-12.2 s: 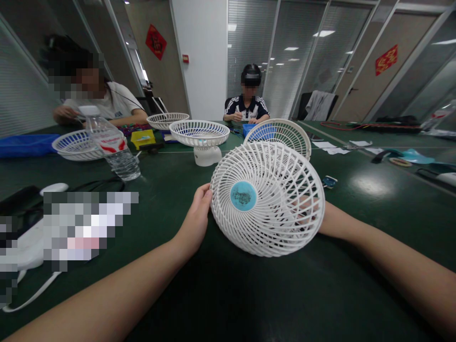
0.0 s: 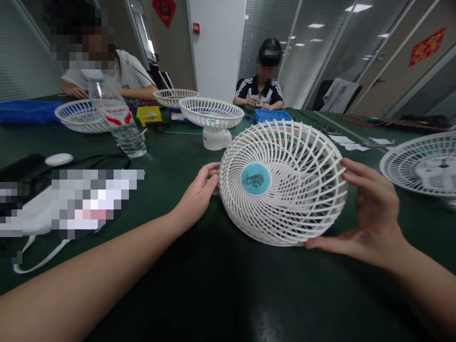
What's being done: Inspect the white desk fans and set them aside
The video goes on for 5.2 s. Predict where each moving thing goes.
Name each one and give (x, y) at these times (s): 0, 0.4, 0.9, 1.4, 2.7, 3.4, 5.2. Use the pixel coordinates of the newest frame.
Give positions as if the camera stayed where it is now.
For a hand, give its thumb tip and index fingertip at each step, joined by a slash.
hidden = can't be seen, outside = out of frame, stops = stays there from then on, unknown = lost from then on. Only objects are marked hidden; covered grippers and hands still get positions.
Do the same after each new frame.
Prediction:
right hand: (307, 241)/(350, 173) (309, 237)/(350, 174) (308, 236)/(348, 173) (306, 244)/(348, 177) (312, 237)/(349, 170) (314, 232)/(345, 171) (438, 186)/(443, 197)

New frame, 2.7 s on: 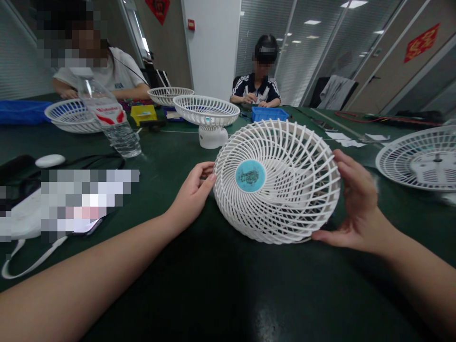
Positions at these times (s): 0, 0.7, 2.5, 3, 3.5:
white desk fan body: (426, 163) (426, 163) (420, 159) (384, 150) (313, 132)
right hand: (308, 234)/(344, 165) (310, 229)/(339, 166) (432, 180)/(437, 191) unknown

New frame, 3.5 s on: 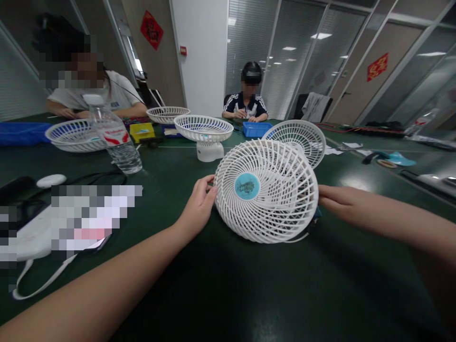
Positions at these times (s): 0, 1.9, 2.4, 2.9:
off-white desk fan body: (267, 193) hidden (383, 167) (384, 166)
white spiral fan grille with blue badge: (262, 190) hidden (379, 154) (380, 154)
left hand: (216, 187)/(217, 178) (231, 206)/(235, 198) (228, 205)/(235, 198) (284, 227)/(291, 214)

